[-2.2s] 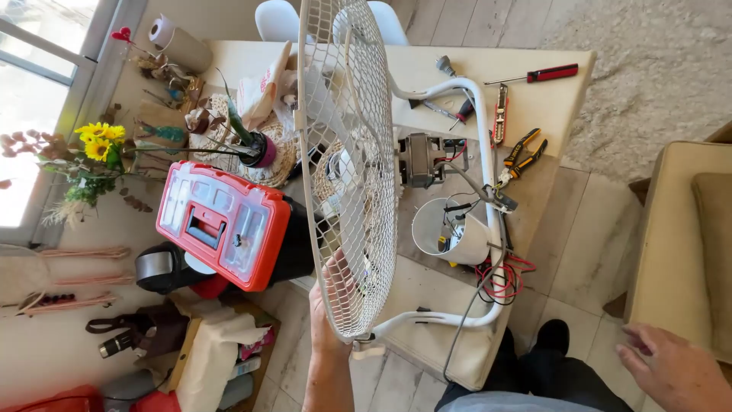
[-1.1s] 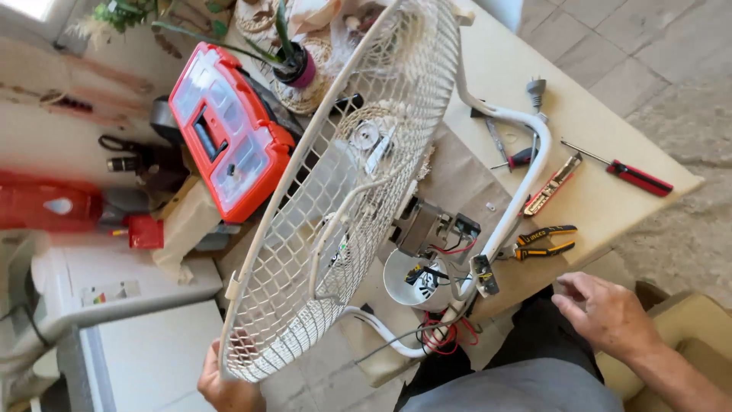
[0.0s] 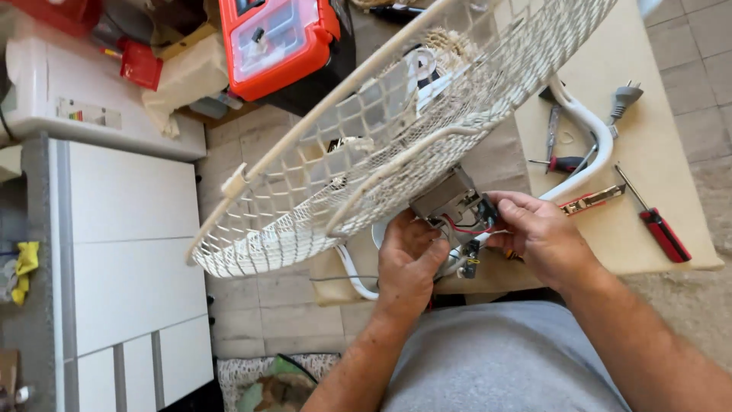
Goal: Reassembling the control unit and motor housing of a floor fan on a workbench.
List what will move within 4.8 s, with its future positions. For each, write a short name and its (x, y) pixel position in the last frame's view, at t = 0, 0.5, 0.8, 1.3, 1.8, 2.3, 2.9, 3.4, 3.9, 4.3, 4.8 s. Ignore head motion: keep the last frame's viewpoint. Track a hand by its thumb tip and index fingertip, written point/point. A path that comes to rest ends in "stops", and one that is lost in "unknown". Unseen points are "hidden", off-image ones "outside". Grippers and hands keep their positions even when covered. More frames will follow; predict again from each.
push-button speed switch block: (469, 260) (469, 260) (469, 260) (474, 261) (473, 256) (504, 263) (516, 269) (505, 275) (493, 287) (486, 289) (488, 283)
white plastic motor housing cover: (384, 232) (384, 232) (384, 232) (384, 232) (384, 232) (384, 232) (384, 232) (415, 241) (415, 238) (400, 247) (401, 248)
left hand: (447, 240)/(416, 206) (445, 245)/(421, 223) (431, 267)/(410, 251) (473, 281)/(455, 271) (478, 262)/(472, 273) (509, 273)/(501, 263) (391, 273)/(391, 271) (405, 246)/(391, 235) (405, 253)/(391, 226) (404, 271)/(374, 228) (405, 274)/(370, 232)
right hand: (499, 202)/(482, 194) (494, 208)/(480, 200) (523, 209)/(504, 198) (548, 231)/(533, 223) (535, 261)/(520, 253) (512, 300)/(498, 234) (524, 303)/(513, 242) (510, 308)/(507, 249) (496, 325)/(500, 253) (486, 332)/(500, 254) (489, 321)/(506, 247)

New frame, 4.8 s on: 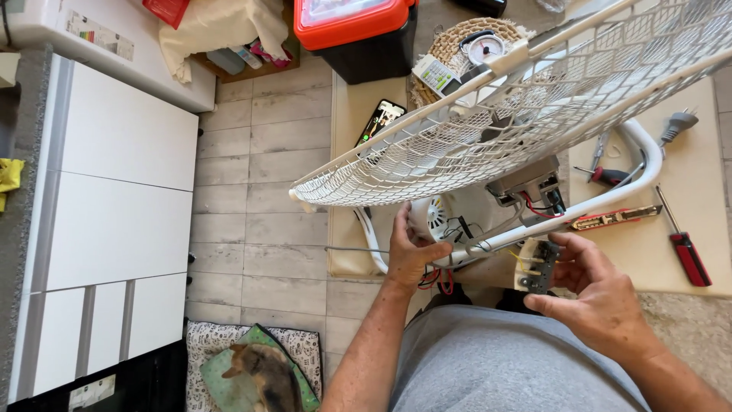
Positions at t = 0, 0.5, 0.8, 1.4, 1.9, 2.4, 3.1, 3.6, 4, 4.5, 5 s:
push-button speed switch block: (536, 265) (539, 272) (543, 278) (540, 267) (527, 273) (530, 245) (544, 235) stops
white plastic motor housing cover: (451, 219) (464, 219) (473, 219) (482, 227) (458, 204) (460, 217) (470, 229) (458, 223) (463, 222) (474, 225) (467, 221)
left hand: (451, 245)/(409, 202) (453, 228)/(419, 207) (451, 222)/(442, 213) (463, 224)/(468, 221) (460, 227)/(449, 229) (469, 236)/(463, 242) (476, 243)/(465, 247) (473, 241)/(485, 236) (466, 254)/(472, 252) (452, 256)/(466, 256) (479, 242)/(485, 243)
right hand: (527, 303)/(553, 236) (542, 306)/(540, 249) (550, 309)/(543, 252) (537, 298)/(546, 246) (523, 299)/(537, 254) (523, 264)/(544, 227) (500, 285)/(498, 270) (500, 255)/(491, 219) (508, 249)/(493, 233) (510, 243)/(503, 241) (515, 255)/(503, 248)

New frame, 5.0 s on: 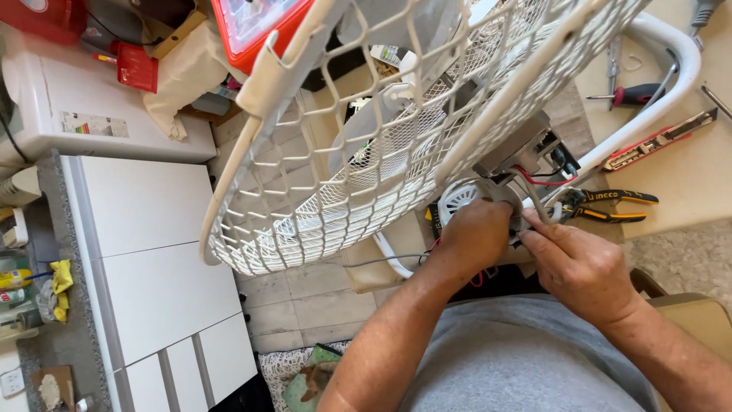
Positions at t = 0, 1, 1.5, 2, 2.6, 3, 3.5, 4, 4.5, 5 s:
white plastic motor housing cover: (477, 208) (481, 214) (479, 214) (482, 214) (481, 214) (484, 215) (484, 220) (489, 230) (487, 229) (477, 229)
left hand: (498, 227)/(506, 225) (506, 236)/(505, 239) (507, 234)/(506, 237) (514, 240)/(508, 239) (501, 232)/(498, 236) (506, 234)/(500, 235) (504, 236)/(503, 228) (510, 231)/(519, 229) (519, 235)/(520, 243) (526, 239)/(524, 245)
right hand: (539, 241)/(523, 236) (529, 238)/(533, 243) (522, 235)/(530, 244) (522, 239)/(536, 249) (514, 236)/(525, 240) (516, 238)/(530, 245) (533, 230)/(541, 236) (553, 235)/(556, 230) (542, 239)/(547, 228) (545, 239)/(547, 245)

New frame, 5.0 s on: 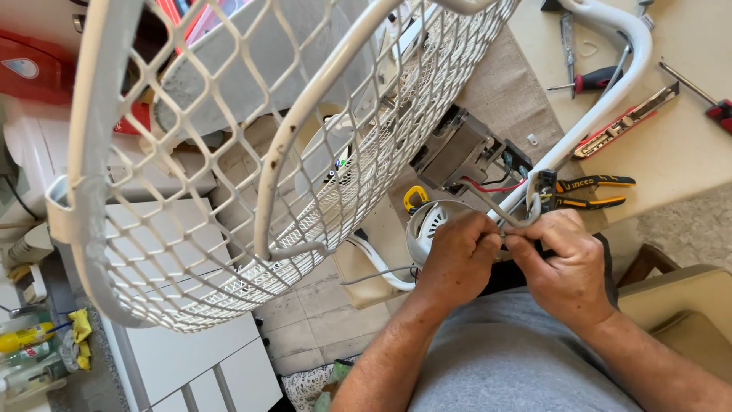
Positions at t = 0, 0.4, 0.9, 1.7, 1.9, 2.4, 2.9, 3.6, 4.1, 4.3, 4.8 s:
push-button speed switch block: (544, 189) (544, 189) (544, 189) (544, 189) (544, 189) (544, 189) (527, 210) (550, 270) (552, 311) (531, 319) (536, 309)
white plastic motor housing cover: (444, 235) (451, 238) (433, 242) (417, 215) (418, 215) (446, 220) stops
left hand: (492, 238)/(491, 245) (494, 233)/(493, 243) (465, 228)/(468, 236) (450, 213)/(447, 203) (446, 213)/(441, 199) (517, 289)/(506, 270) (555, 210)/(547, 205) (527, 246)/(535, 239) (503, 268)/(540, 261) (525, 277)/(528, 257) (532, 283)/(516, 257)
right hand: (510, 236)/(514, 241) (519, 228)/(527, 242) (560, 203)/(554, 206) (554, 250)/(553, 248) (535, 265)/(534, 259) (552, 240)/(547, 238) (562, 220)/(557, 208) (586, 242)/(569, 232) (580, 285)/(576, 285) (584, 299)/(573, 293) (586, 294)/(582, 283)

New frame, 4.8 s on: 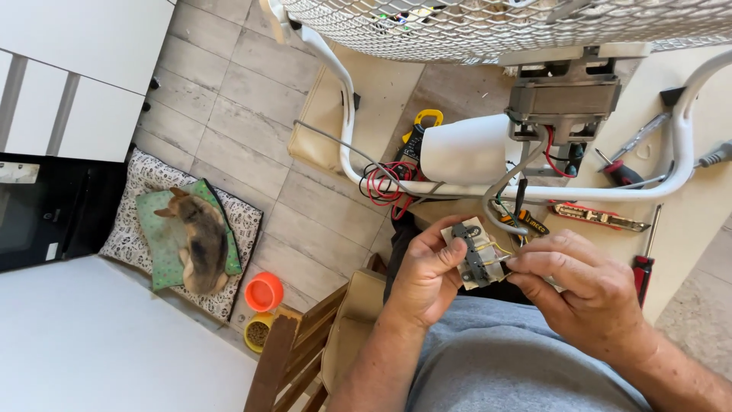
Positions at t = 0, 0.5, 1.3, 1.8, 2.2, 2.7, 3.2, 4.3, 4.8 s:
push-button speed switch block: (476, 253) (485, 253) (500, 251) (506, 249) (509, 251) (509, 251) (506, 255) (484, 249) (463, 248)
left hand: (464, 242)/(468, 219) (470, 243)/(481, 217) (501, 260)/(497, 228) (506, 259)/(499, 226) (509, 262)/(504, 227) (510, 262)/(504, 228) (514, 263)/(505, 231) (474, 247)/(470, 221) (449, 241)/(447, 221)
right hand: (510, 272)/(515, 265) (512, 272)/(512, 260) (528, 247)/(531, 254) (532, 245)/(538, 254) (536, 248)/(539, 257) (535, 249)/(540, 257) (537, 248)/(541, 259) (579, 226)/(577, 210) (549, 259)/(542, 244)

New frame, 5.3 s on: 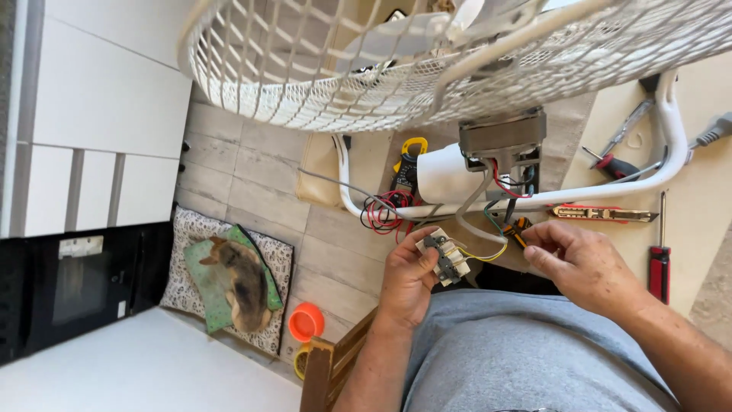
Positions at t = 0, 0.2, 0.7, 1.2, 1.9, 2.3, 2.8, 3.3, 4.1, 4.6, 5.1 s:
push-button speed switch block: (445, 257) (437, 251) (389, 228) (380, 200) (382, 195) (374, 194) (408, 216) (416, 200) (415, 209) (431, 207) hidden
white plastic motor housing cover: (454, 174) (454, 174) (444, 182) (420, 205) (422, 213) (427, 213) (427, 200) (435, 201) (431, 204) (441, 211) (442, 215)
left hand: (438, 251)/(435, 229) (434, 242)/(431, 221) (388, 216)/(398, 199) (385, 211)/(393, 180) (374, 205)/(388, 184) (371, 208)/(379, 182) (389, 208)/(414, 210) (416, 230)/(416, 226) (413, 224)/(421, 160) (423, 221)/(436, 171) (417, 232)/(432, 178)
right hand: (529, 253)/(527, 243) (516, 234)/(521, 206) (461, 223)/(461, 216) (408, 253)/(405, 245) (420, 270)/(412, 252) (432, 265)/(417, 251) (434, 252)/(415, 239) (434, 254)/(421, 241) (434, 248)/(420, 239) (440, 238)/(439, 230) (443, 230)/(441, 242)

